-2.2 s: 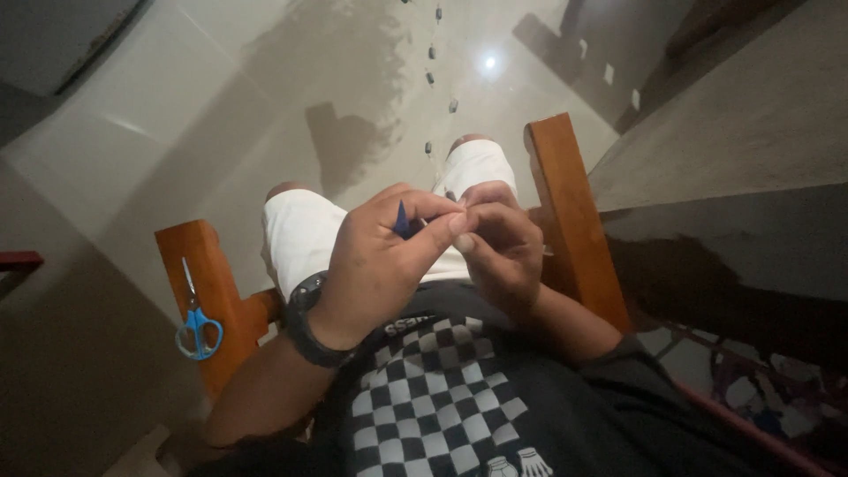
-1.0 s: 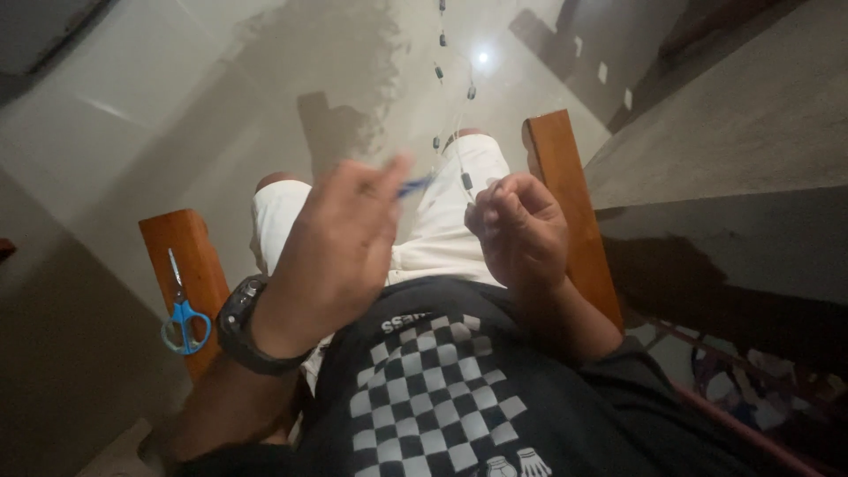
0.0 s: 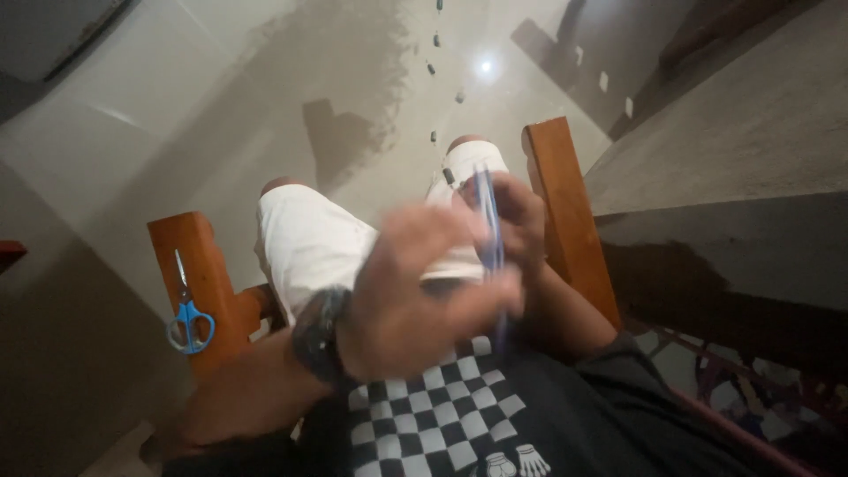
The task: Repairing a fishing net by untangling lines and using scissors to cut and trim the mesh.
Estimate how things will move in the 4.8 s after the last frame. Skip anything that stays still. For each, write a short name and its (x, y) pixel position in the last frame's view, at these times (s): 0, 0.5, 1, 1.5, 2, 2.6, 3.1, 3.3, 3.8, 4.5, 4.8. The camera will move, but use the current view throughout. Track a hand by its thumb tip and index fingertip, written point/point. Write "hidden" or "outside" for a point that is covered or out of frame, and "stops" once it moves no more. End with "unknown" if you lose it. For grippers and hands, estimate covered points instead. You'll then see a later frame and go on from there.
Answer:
blue netting needle: (493, 245) (476, 384) (456, 309) (446, 275) (375, 247) (385, 347) (407, 350) hidden hidden hidden hidden
fishing net line with sinkers: (449, 175) (448, 173) (450, 178) (452, 186) (463, 167) (472, 152) (462, 152) (465, 145) (439, 139) (412, 157) (405, 163)
left hand: (510, 271)/(496, 250) (497, 344)/(508, 339) (463, 281)/(478, 256) (467, 225)/(470, 200) (386, 259)/(381, 237) (378, 346)/(408, 334) (385, 340)/(397, 348) (392, 342)/(400, 353) (365, 385)/(386, 378) (204, 425)/(230, 393) (154, 471)/(176, 412)
right hand: (478, 211)/(466, 211) (486, 189)/(485, 191) (496, 201)/(493, 206) (505, 222)/(499, 224) (500, 193)/(495, 193) (505, 164)/(497, 166) (495, 169)/(490, 171) (497, 161)/(491, 162) (457, 143)/(454, 152) (426, 173)/(422, 175) (418, 178)/(421, 186)

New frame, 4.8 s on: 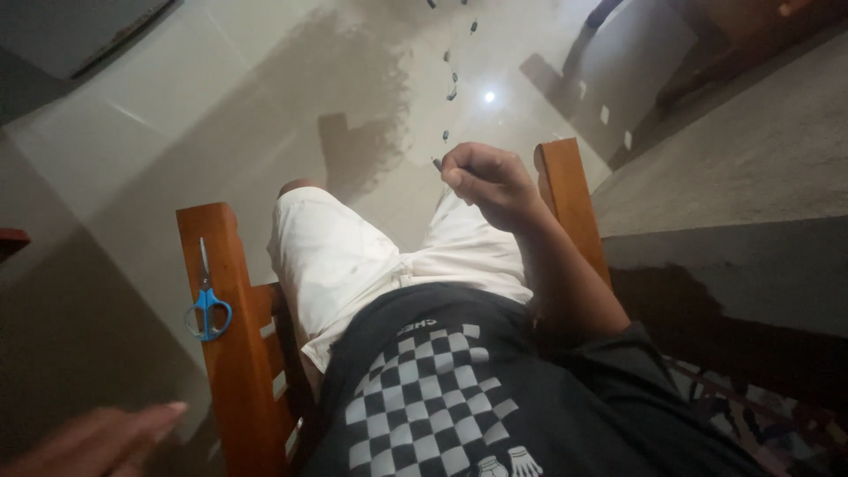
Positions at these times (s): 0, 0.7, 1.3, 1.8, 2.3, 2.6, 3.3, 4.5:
blue netting needle: hidden hidden (329, 400) (335, 330) (432, 182) (509, 163) (466, 224) (466, 175)
fishing net line with sinkers: (439, 163) (408, 139) (402, 157) (476, 149) (522, 162) (524, 158) (482, 154) (497, 161)
left hand: (163, 453)/(188, 396) (320, 467)/(338, 456) (349, 397)/(352, 410) (346, 332)/(360, 322) (434, 187)/(443, 174) (510, 173)/(503, 157) (473, 231)/(484, 213) (491, 183)/(490, 168)
right hand: (450, 177)/(452, 186) (432, 141)/(405, 151) (411, 168)/(410, 165) (502, 152)/(496, 155) (551, 177)/(545, 172) (548, 180)/(544, 181) (513, 169)/(512, 167) (540, 182)/(536, 184)

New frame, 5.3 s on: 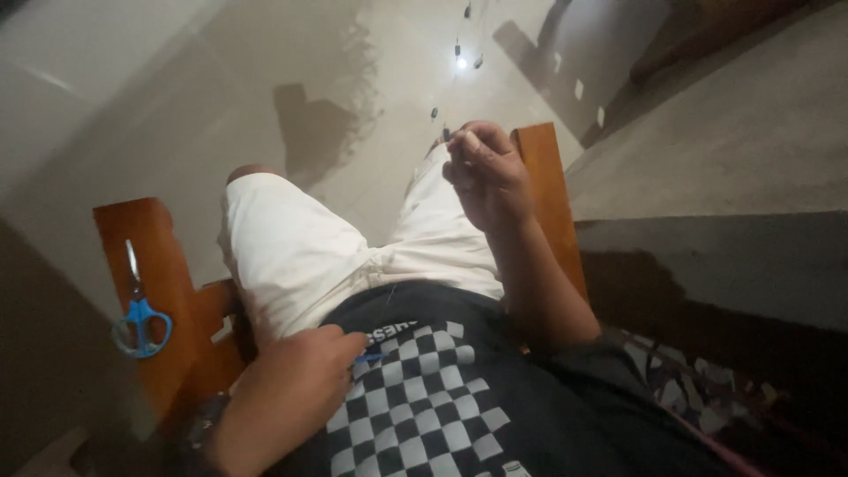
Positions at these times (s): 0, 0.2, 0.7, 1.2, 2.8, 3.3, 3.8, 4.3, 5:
blue netting needle: (366, 358) (348, 344) (376, 276) (419, 171) hidden (440, 274) (336, 229) (322, 293) (314, 327)
fishing net line with sinkers: (447, 135) (411, 139) (428, 161) (457, 172) (425, 149) (432, 155) (432, 144) (404, 129) (375, 152)
left hand: (332, 363)/(344, 372) (335, 341)/(330, 354) (285, 319)/(300, 315) (388, 180)/(421, 166) (533, 404)/(574, 385) (449, 235)/(441, 195) (351, 234)/(342, 218) (344, 307)/(347, 308) (299, 339)/(313, 337)
right hand: (468, 141)/(463, 139) (438, 147)/(434, 149) (457, 169)/(448, 168) (482, 190)/(480, 182) (454, 159)/(456, 163) (477, 175)/(475, 176) (481, 143)/(484, 138) (428, 146)/(441, 151) (406, 164)/(409, 173)

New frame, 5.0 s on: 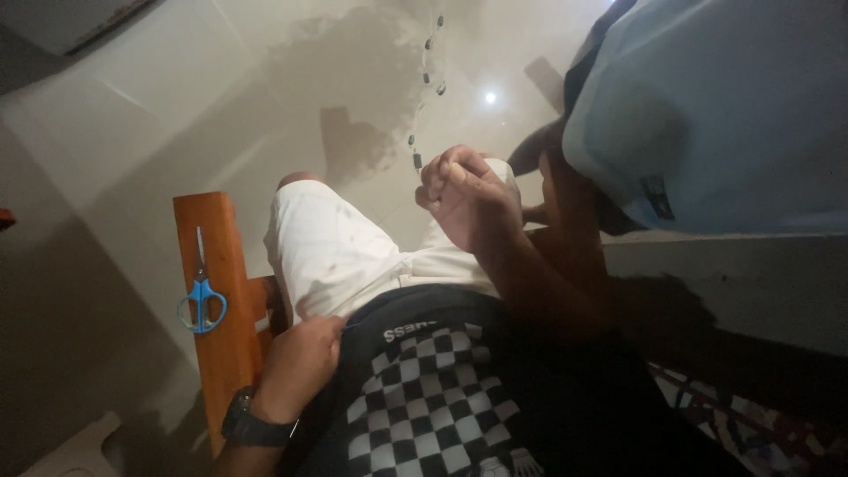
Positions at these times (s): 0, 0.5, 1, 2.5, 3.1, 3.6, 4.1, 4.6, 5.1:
blue netting needle: (344, 327) (333, 331) (386, 186) (442, 167) (447, 181) (457, 185) (447, 187) (417, 200) (353, 189)
fishing net line with sinkers: (417, 160) (438, 172) (457, 171) (496, 163) (494, 158) (489, 154) (488, 157) (464, 136) (445, 116)
left hand: (330, 337)/(342, 336) (340, 334)/(332, 338) (420, 191)/(422, 177) (466, 180)/(469, 194) (455, 190)/(462, 190) (458, 190)/(471, 187) (474, 189)/(478, 186) (451, 201)/(459, 201) (385, 184)/(396, 186)
right hand: (445, 172)/(447, 180) (455, 189)/(447, 183) (457, 203)/(457, 192) (471, 193)/(485, 185) (471, 181)/(477, 174) (491, 180)/(492, 189) (508, 178)/(503, 175) (475, 160)/(462, 152) (445, 139)/(439, 132)

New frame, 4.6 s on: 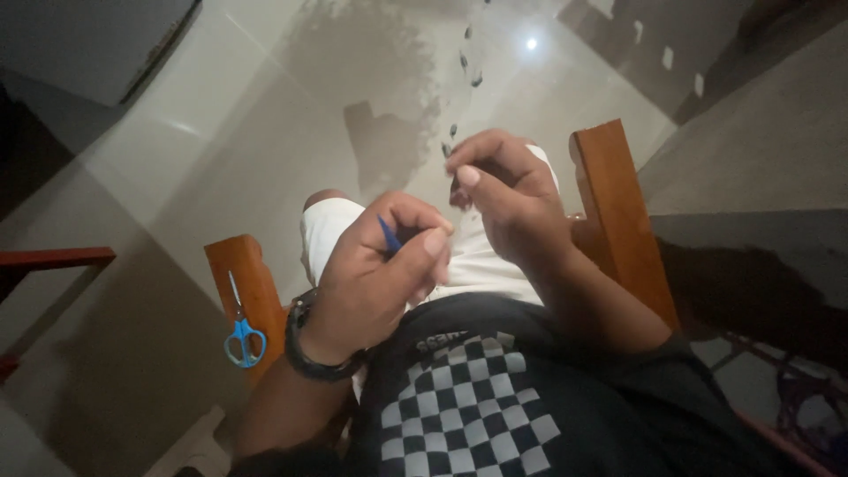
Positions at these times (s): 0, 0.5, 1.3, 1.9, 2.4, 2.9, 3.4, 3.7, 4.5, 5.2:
blue netting needle: (394, 242) (317, 250) (282, 207) (374, 230) (472, 231) (457, 250) (443, 268) stops
fishing net line with sinkers: (448, 151) (427, 130) (455, 164) (442, 158) (455, 156) (451, 183) (452, 187) (441, 194) (435, 220) (445, 218)
left hand: (437, 231)/(448, 227) (352, 235)/(369, 231) (271, 191)/(286, 188) (374, 255)/(338, 216) (434, 266)/(438, 257) (396, 258)/(405, 251) (403, 282)/(408, 273) (460, 300)/(464, 289) (439, 247)/(440, 247) (425, 247)/(433, 248)
right hand: (469, 171)/(454, 164) (431, 155)/(423, 149) (471, 205)/(459, 194) (516, 197)/(456, 180) (499, 211)/(474, 164) (484, 225)/(460, 183) (471, 213)/(454, 189) (451, 218)/(445, 202) (458, 240)/(453, 228) (457, 251)/(453, 233)

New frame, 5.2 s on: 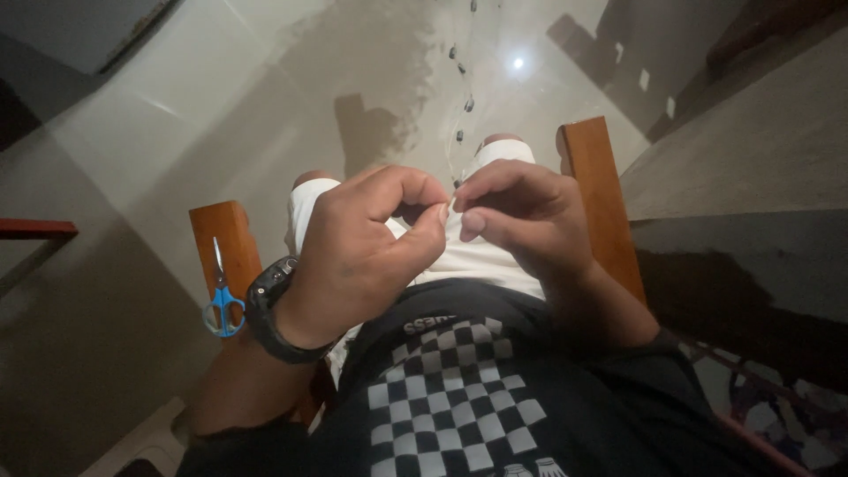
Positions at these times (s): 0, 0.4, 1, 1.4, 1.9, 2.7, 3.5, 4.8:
blue-handled scissors: (221, 294) (221, 294) (221, 294) (225, 284) (227, 281) (388, 245) (423, 241) (402, 254)
fishing net line with sinkers: (457, 186) (456, 191) (468, 183) (491, 175) (500, 169) (498, 162) (497, 161) (481, 172)
left hand: (437, 212)/(443, 214) (429, 206)/(433, 221) (287, 256)/(267, 241) (252, 297)/(244, 284) (241, 303)/(222, 298) (384, 262)/(379, 220) (413, 260)/(419, 213) (390, 268)/(388, 220)
right hand: (465, 220)/(463, 201) (461, 217)/(462, 218) (497, 189)/(493, 185) (534, 168)/(532, 177) (539, 167)/(539, 172) (532, 169)/(531, 172) (528, 181)/(521, 179) (503, 201)/(505, 203)

